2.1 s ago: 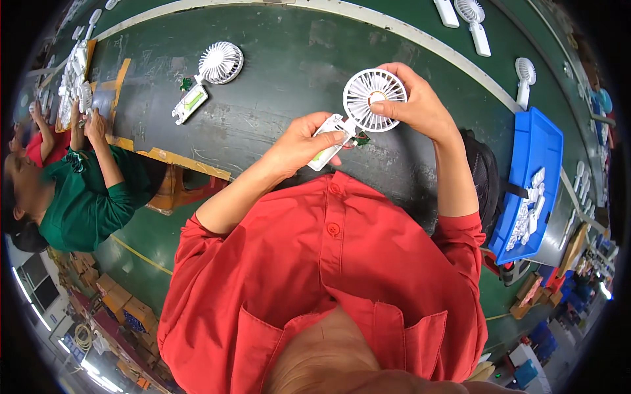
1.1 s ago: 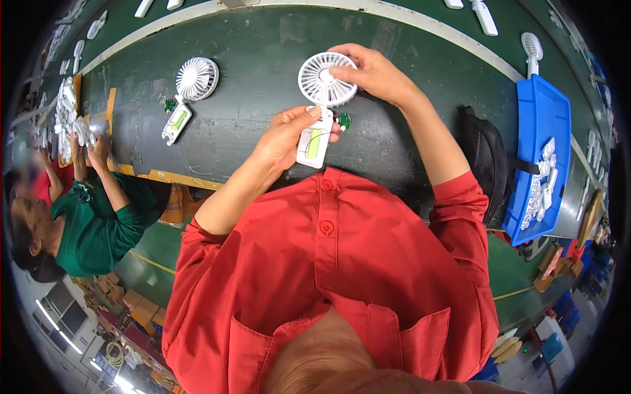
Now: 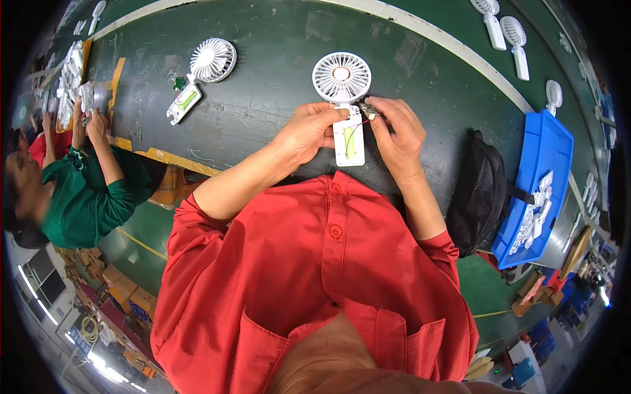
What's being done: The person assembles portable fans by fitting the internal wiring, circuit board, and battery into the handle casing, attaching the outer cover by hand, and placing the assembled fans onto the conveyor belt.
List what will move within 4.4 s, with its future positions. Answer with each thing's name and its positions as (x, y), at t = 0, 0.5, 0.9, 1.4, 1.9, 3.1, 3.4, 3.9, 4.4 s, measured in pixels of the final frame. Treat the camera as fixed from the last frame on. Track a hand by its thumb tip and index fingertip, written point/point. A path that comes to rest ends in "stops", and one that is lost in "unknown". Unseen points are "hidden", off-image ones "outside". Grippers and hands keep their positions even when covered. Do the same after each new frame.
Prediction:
left hand: (346, 109)/(353, 114) (348, 114)/(352, 119) (348, 109)/(355, 116) (348, 110)/(357, 115) (346, 107)/(353, 116) (349, 120)/(357, 121) (354, 116)/(359, 119) (333, 106)/(340, 107) (342, 114)/(348, 116)
right hand: (376, 113)/(374, 99) (362, 124)/(359, 114) (367, 122)/(361, 109) (371, 127)/(361, 115) (367, 134)/(357, 121) (368, 127)/(365, 122) (371, 126)/(369, 119) (440, 115)/(440, 113) (528, 199)/(532, 205)

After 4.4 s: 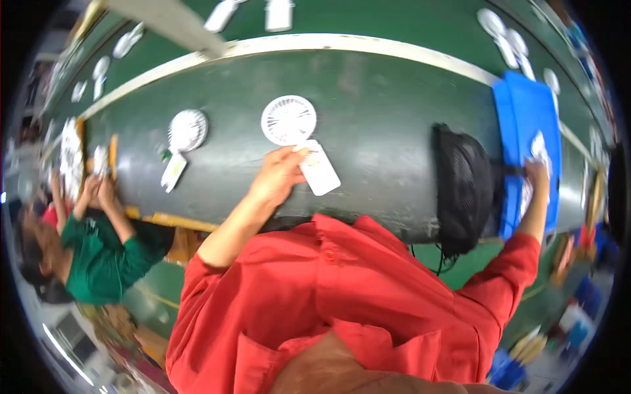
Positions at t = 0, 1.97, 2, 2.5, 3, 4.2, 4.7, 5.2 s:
white portable fan: (295, 133) (281, 131) (281, 131) (280, 132) (278, 132) (317, 121) (304, 87) outside
white plastic handle cover: hidden (307, 161) (306, 161) (309, 162) (306, 162) (319, 165) (320, 130) (302, 5)
left hand: (305, 149)/(313, 148) (311, 158)/(324, 146) (311, 159)/(324, 146) (315, 156)/(325, 149) (311, 152)/(323, 147) (325, 177)/(324, 140) (321, 134)/(328, 111) (298, 97)/(298, 82)
right hand: (526, 167)/(533, 171) (328, 179)/(324, 149) (328, 179)/(324, 149) (328, 183)/(323, 150) (327, 183)/(324, 151) (325, 159)/(320, 153) (327, 124)/(322, 119) (303, 17)/(312, 0)

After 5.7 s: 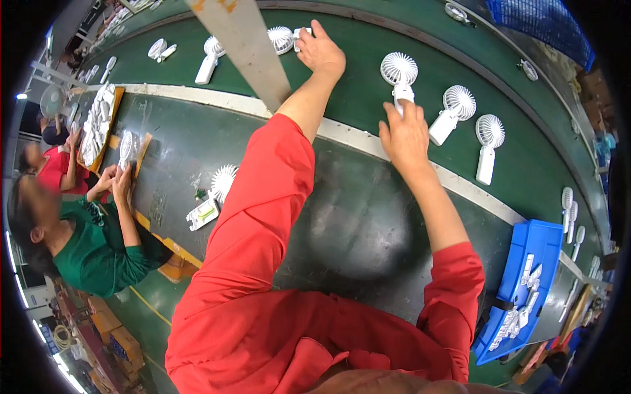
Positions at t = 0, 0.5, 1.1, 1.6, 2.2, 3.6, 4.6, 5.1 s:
white portable fan: (400, 79) (471, 228) stops
white portable fan: (288, 40) (327, 60) (359, 230) (387, 247) (362, 300) (362, 264) (344, 246) (346, 249)
white plastic handle cover: (403, 99) (474, 226) stops
left hand: (329, 48)/(314, 25) (327, 64)/(327, 59) (335, 234)/(346, 229) (325, 262)/(338, 230) (347, 277)/(359, 270) (346, 272)/(351, 273) (346, 252)/(352, 252) (348, 251)/(352, 256)
right hand: (386, 125)/(391, 107) (396, 129)/(394, 121) (395, 193)/(366, 191) (406, 237)/(415, 207) (383, 293)/(381, 256) (373, 249)/(362, 223) (364, 261)/(364, 256) (365, 266)/(359, 257)

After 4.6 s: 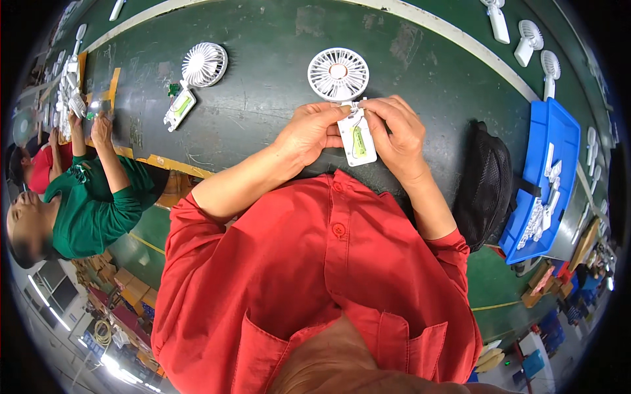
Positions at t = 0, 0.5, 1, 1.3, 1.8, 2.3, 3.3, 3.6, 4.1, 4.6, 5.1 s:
right hand: (370, 112)/(369, 102) (373, 120)/(363, 107) (372, 122)/(363, 113) (369, 122)/(360, 113) (371, 129)/(356, 115) (372, 135)/(358, 121) (361, 153)/(351, 146) (360, 146)/(363, 142) (385, 157)/(380, 145) (547, 157)/(560, 149) (555, 114)/(563, 106)

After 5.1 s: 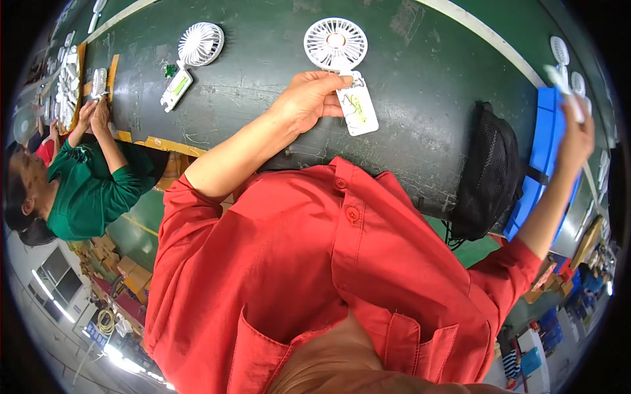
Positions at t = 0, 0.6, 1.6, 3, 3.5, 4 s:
white portable fan: (340, 60) (320, 59) (322, 56) (311, 56) stops
white plastic handle cover: (566, 91) (379, 139) (347, 154) (336, 93) stops
left hand: (348, 78)/(353, 81) (349, 71)/(353, 75) (350, 72)/(353, 79) (339, 68)/(359, 73) (339, 70)/(359, 71) (348, 81)/(362, 80)
right hand: (563, 101)/(571, 95) (410, 150)/(411, 120) (364, 169)/(360, 140) (358, 117)/(366, 82) (356, 110)/(366, 76) (358, 111)/(363, 77)

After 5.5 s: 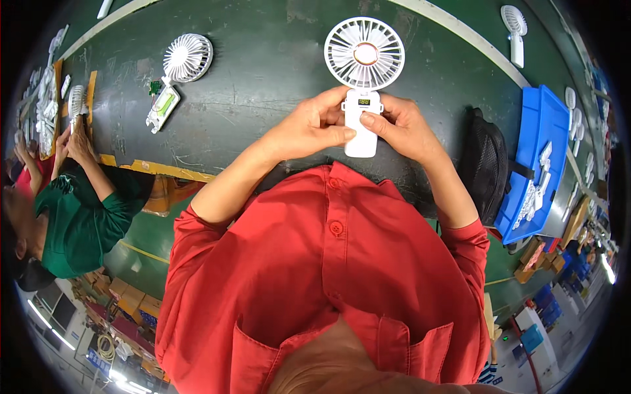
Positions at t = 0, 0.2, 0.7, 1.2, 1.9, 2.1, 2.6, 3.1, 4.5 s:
white portable fan: (364, 73) (366, 77) (389, 56) outside outside stops
white portable fan: (181, 68) (181, 68) (181, 68) (181, 68) (273, 34) (286, 37) (292, 31) (323, 49) (310, 61)
white plastic handle cover: (362, 124) (362, 127) (392, 103) outside outside stops
left hand: (356, 129)/(365, 96) (355, 136)/(360, 94) (364, 82)/(382, 86) (339, 54)/(339, 26) (262, 68)/(244, 37) (225, 73)/(225, 47) (251, 73)/(232, 50) (276, 106)/(289, 90) (302, 78)/(319, 87)
right hand: (360, 118)/(357, 111) (359, 115)/(354, 107) (389, 81)/(363, 80) outside (329, 45)/(294, 10) (323, 50)/(290, 23) (311, 34)/(311, 6) (338, 12)/(336, 1) (355, 43)/(356, 28)

